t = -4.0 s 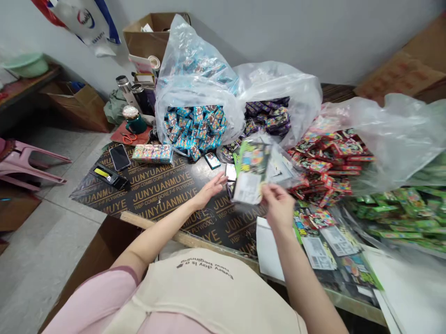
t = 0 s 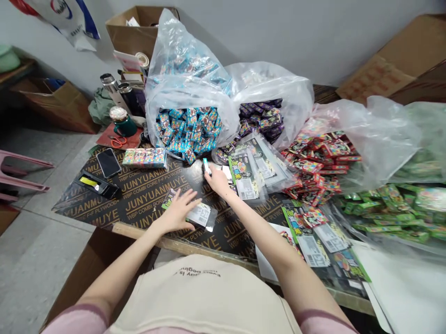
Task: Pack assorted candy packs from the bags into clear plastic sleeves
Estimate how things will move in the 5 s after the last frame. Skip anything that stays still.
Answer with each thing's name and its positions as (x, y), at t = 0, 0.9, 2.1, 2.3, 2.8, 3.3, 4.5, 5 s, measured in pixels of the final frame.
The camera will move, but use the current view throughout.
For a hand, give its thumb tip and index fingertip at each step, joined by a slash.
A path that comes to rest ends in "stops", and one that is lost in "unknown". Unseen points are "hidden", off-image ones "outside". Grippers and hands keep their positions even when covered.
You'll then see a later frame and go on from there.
clear sleeve with green printed card: (190, 210) (169, 215) (180, 212) (178, 212) (186, 212) (206, 219) (192, 219) (207, 218)
blue candy pack: (206, 167) (200, 184) hidden hidden hidden hidden hidden hidden
purple candy pack: hidden hidden (230, 196) (222, 204) (217, 215) hidden hidden hidden
red candy pack: (314, 216) (314, 216) (314, 216) (314, 216) (314, 216) (314, 216) (228, 220) (230, 217)
left hand: (193, 226)/(199, 200) (183, 226)/(192, 200) (193, 221)/(201, 199) (191, 220)/(197, 203) (201, 223)/(208, 190) (217, 227)/(230, 207) (205, 229)/(215, 207) (215, 224)/(224, 198)
right hand: (205, 173)/(206, 171) (204, 195)/(196, 173) (234, 206)/(224, 185) (226, 212)/(220, 191) (217, 226)/(212, 200) (264, 216)/(276, 200) (230, 229)/(228, 207) (226, 230)/(235, 202)

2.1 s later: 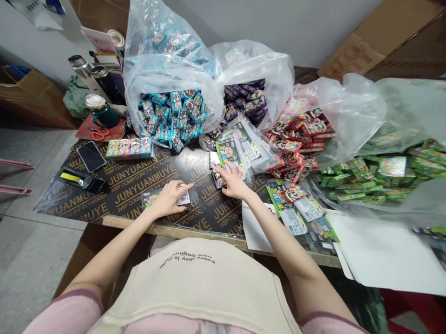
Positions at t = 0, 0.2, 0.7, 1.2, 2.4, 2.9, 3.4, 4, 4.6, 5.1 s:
clear sleeve with green printed card: (169, 198) (168, 198) (175, 197) (195, 201) (182, 204) (196, 200) (193, 205) (191, 203) (192, 199) (190, 197)
purple candy pack: (218, 179) (211, 187) (205, 197) hidden hidden hidden hidden hidden hidden hidden
red candy pack: (294, 193) (294, 193) (294, 193) (294, 193) (217, 201) (218, 198) hidden hidden hidden hidden
green candy pack: hidden hidden hidden hidden hidden hidden hidden (359, 190) (228, 185) (223, 193)
left hand: (184, 207)/(191, 185) (182, 206)/(187, 189) (192, 207)/(196, 175) (207, 210)/(218, 190) (196, 212)/(204, 191) (205, 207)/(212, 181) (203, 209)/(211, 199) (203, 207)/(211, 197) (231, 182)/(227, 175) (197, 210)/(205, 181)
right hand: (223, 188)/(212, 170) (216, 195)/(209, 176) (207, 208)/(201, 184) (251, 195)/(261, 179) (219, 210)/(217, 190) (215, 211)/(222, 184) (328, 180)/(357, 169) (339, 184)/(357, 181) (230, 197)/(236, 175) (224, 206)/(227, 184)

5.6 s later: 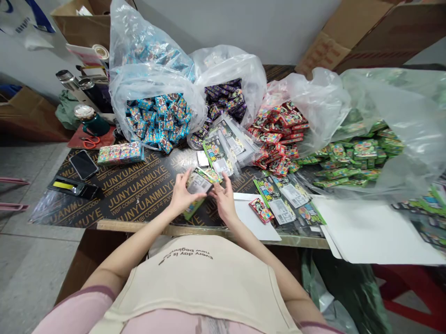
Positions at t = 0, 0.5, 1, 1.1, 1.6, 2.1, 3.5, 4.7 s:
clear sleeve with green printed card: (196, 193) (205, 203) (206, 203) (207, 203) (209, 204) (210, 204) (192, 193) (192, 193)
folded white paper sheet: (254, 218) (254, 218) (254, 218) (254, 218) (254, 218) (254, 218) (249, 216) (246, 183)
left hand: (203, 192)/(192, 169) (200, 179)/(199, 178) (207, 179)/(204, 177) (207, 180)/(205, 179) (209, 184)/(205, 182) (208, 184)/(205, 185) (234, 196)/(236, 196) (234, 196)/(232, 182)
right hand: (216, 181)/(223, 170) (220, 176)/(223, 172) (217, 179)/(216, 179) (216, 179)/(216, 180) (219, 182)/(218, 183) (221, 183)/(219, 185) (268, 200)/(268, 196) (255, 198)/(254, 189)

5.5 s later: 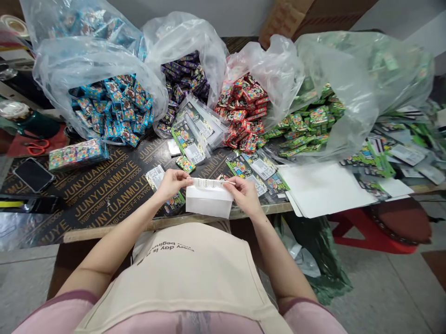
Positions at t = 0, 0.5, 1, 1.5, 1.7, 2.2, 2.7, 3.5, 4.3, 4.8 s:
clear sleeve with green printed card: (164, 187) (164, 187) (164, 187) (164, 187) (164, 187) (164, 187) (165, 191) (171, 197) (164, 162) (162, 196)
folded white paper sheet: (209, 198) (210, 193) (221, 193) (221, 193) (221, 192) (220, 194) (213, 196) stops
red candy pack: (224, 178) (237, 178) (227, 182) hidden hidden hidden (213, 188) stops
left hand: (196, 183)/(191, 183) (196, 178)/(192, 182) (209, 182)/(207, 185) (210, 180)/(207, 184) (210, 181)/(208, 184) (207, 185)/(209, 186) (159, 173)/(157, 168) (175, 175)/(173, 174) (150, 175)/(135, 164) (168, 176)/(169, 173)
right hand: (224, 182)/(224, 187) (236, 184)/(241, 173) (225, 186)/(226, 178) (215, 178)/(211, 179) (217, 178)/(212, 169) (217, 178)/(212, 170) (212, 163)/(218, 148) (175, 170)/(163, 149) (189, 163)/(201, 144) (177, 165)/(181, 156)

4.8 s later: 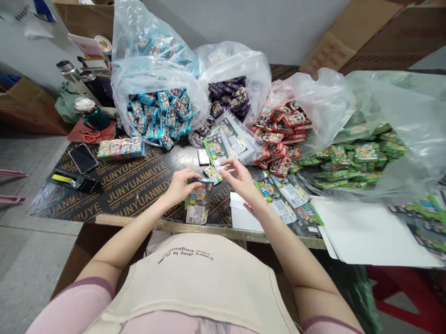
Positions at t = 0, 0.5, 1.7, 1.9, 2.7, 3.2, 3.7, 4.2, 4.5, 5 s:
clear sleeve with green printed card: (199, 201) (196, 203) (196, 200) (157, 161) hidden hidden hidden hidden hidden hidden
clear sleeve with green printed card: (217, 151) (217, 151) (217, 151) (217, 151) (222, 152) (197, 172) (184, 165) (197, 194) (198, 195) (194, 190)
left hand: (202, 183)/(203, 181) (201, 185)/(202, 186) (197, 192)/(194, 185) (161, 170)/(161, 163) (163, 159)/(160, 149) (197, 170)/(212, 172) (194, 184)/(198, 184) (197, 199)/(210, 187) (202, 198)/(209, 187) (195, 184)/(198, 184)
right hand: (216, 175)/(219, 168) (210, 184)/(209, 181) (204, 169)/(204, 166) (219, 162)/(217, 162) (229, 158)/(235, 149) (205, 176)/(212, 178) (198, 181)/(202, 177) (205, 175)/(212, 176) (203, 185)/(205, 172) (202, 178)/(203, 177)

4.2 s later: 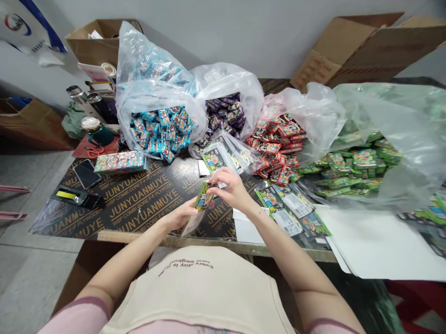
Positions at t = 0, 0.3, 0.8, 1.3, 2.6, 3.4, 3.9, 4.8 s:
clear sleeve with green printed card: (198, 208) (198, 209) (194, 203) (190, 197) (193, 204) (201, 204) (202, 210) (200, 213)
left hand: (198, 213)/(211, 200) (203, 211)/(209, 200) (195, 197)/(199, 197) (183, 191)/(199, 192) (194, 198)/(192, 203) (198, 207)/(198, 200) (201, 207)/(201, 199) (201, 193)/(201, 190)
right hand: (205, 189)/(212, 189) (203, 198)/(205, 185) (202, 191)/(203, 189) (207, 183)/(211, 187) (203, 187)/(204, 173) (206, 203)/(208, 200) (219, 189)/(209, 187) (209, 192)/(209, 192)

